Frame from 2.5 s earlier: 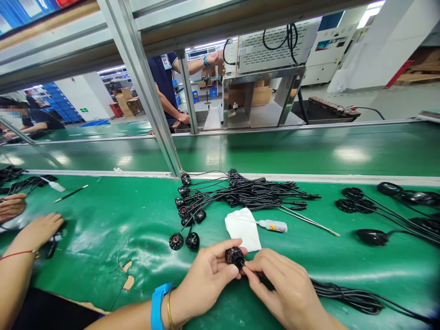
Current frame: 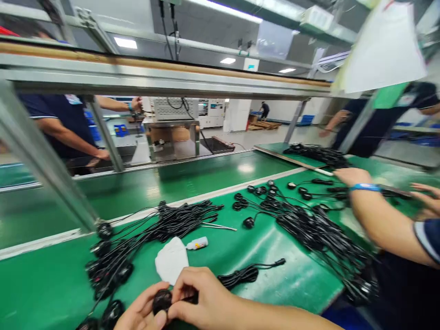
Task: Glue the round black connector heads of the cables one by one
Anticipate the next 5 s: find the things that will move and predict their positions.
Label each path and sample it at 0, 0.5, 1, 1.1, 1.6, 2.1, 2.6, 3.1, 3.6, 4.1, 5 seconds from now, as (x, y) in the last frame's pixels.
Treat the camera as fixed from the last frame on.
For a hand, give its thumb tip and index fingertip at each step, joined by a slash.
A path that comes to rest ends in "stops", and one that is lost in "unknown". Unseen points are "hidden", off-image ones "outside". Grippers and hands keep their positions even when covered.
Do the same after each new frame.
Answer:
black cable with round connector head: (162, 302) (164, 305) (166, 309) (162, 312) (160, 313) (161, 314) (157, 308) (158, 309) (161, 307) (157, 305) (158, 303)
small white glue bottle: (197, 244) (198, 243) (199, 243) (196, 242) (198, 240) (200, 243) (198, 245) (197, 246) (196, 248) (203, 246) (194, 265)
right hand: (167, 321)/(172, 307) (181, 266)/(185, 259) (193, 249)/(190, 244) (191, 245)/(190, 243) (191, 245)/(193, 237) (193, 246)/(196, 238) (191, 249)/(195, 240) (191, 250)/(195, 243) (191, 252)/(193, 244) (198, 247)/(199, 247) (194, 266)/(196, 264)

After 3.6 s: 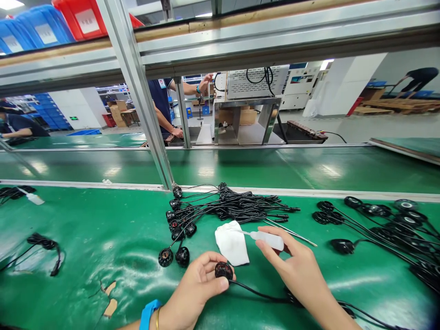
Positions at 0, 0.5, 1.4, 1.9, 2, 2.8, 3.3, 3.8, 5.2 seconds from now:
small white glue bottle: (268, 239) (280, 243) (277, 260) (281, 239) (274, 241) (262, 243) stops
left hand: (231, 282)/(227, 264) (230, 276)/(223, 261) (229, 273)/(222, 259) (232, 274)/(226, 265) (233, 276)/(226, 266) (233, 282)/(229, 268) (233, 280)/(229, 265) (234, 277)/(228, 267) (236, 291)/(235, 267)
right hand: (259, 240)/(259, 233) (270, 240)/(265, 239) (266, 257)/(265, 255) (271, 238)/(269, 233) (264, 240)/(264, 236) (257, 257)/(253, 250) (242, 283)/(237, 283) (239, 284)/(237, 285) (241, 283)/(244, 280)

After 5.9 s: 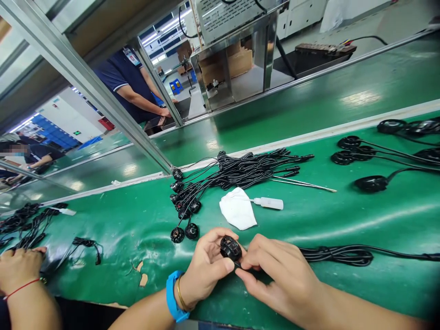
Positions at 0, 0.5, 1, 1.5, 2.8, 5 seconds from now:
black cable with round connector head: (230, 248) (228, 242) (228, 244) (227, 245) (229, 240) (225, 235)
long metal tweezers: (304, 183) (304, 183) (304, 183) (298, 184) (257, 258) (306, 187)
left hand: (235, 264)/(237, 239) (238, 252)/(234, 234) (236, 258)/(236, 235) (236, 253)/(236, 236) (239, 251)/(238, 236) unknown
right hand: (243, 267)/(248, 268) (244, 256)/(248, 264) (241, 257)/(247, 261) (302, 186)/(302, 183) (242, 251)/(237, 255) (240, 255)/(240, 246)

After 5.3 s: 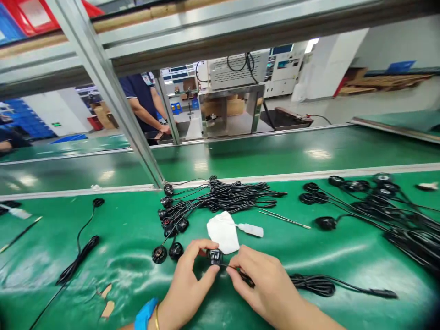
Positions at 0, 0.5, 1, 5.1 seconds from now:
small white glue bottle: (252, 230) (252, 230) (252, 230) (239, 230)
left hand: (216, 265)/(216, 248) (218, 271)/(225, 258) (218, 270)/(226, 261) (160, 227)/(164, 225)
right hand: (234, 267)/(234, 272) (233, 280)/(235, 288) (231, 280)/(234, 288) (240, 236)/(235, 232)

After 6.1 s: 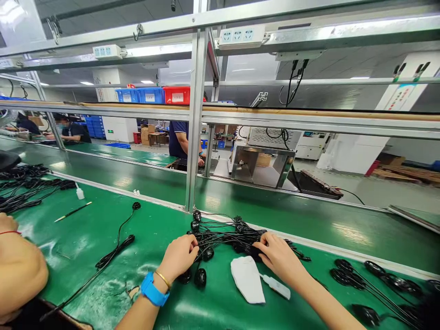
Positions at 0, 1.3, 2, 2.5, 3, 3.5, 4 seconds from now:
black cable with round connector head: (195, 250) (214, 250) (237, 282) (243, 278) (244, 284) (243, 286) (246, 282)
left hand: (196, 248)/(196, 249) (218, 261)/(219, 246) (241, 297)/(240, 270) (246, 286)/(248, 264) (243, 278)/(250, 277) (243, 280)/(248, 280) (243, 277)/(248, 273)
right hand: (265, 251)/(257, 245) (319, 291)/(303, 282) (253, 309)/(247, 299) (268, 303)/(261, 293) (264, 310)/(251, 280) (261, 312)/(249, 285) (266, 301)/(264, 301)

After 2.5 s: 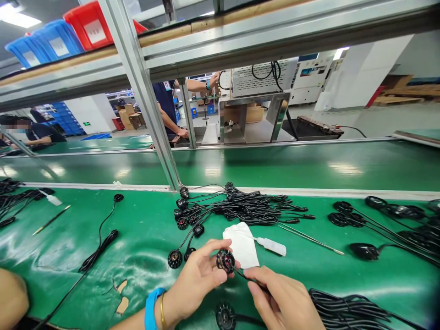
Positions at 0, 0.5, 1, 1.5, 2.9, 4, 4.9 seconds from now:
black cable with round connector head: (225, 261) (228, 266) (228, 268) (231, 264) (227, 275) (229, 271) (230, 273)
left hand: (227, 273)/(231, 244) (225, 262)/(236, 255) (226, 263)/(235, 257) (226, 260)/(234, 250) (224, 252)/(237, 279) (237, 276)/(239, 261) (236, 279)/(239, 260)
right hand: (256, 283)/(246, 276) (252, 289)/(234, 263) (249, 291)/(233, 267) (254, 281)/(251, 283) (256, 281)/(244, 275) (250, 282)/(245, 281) (248, 282)/(246, 285)

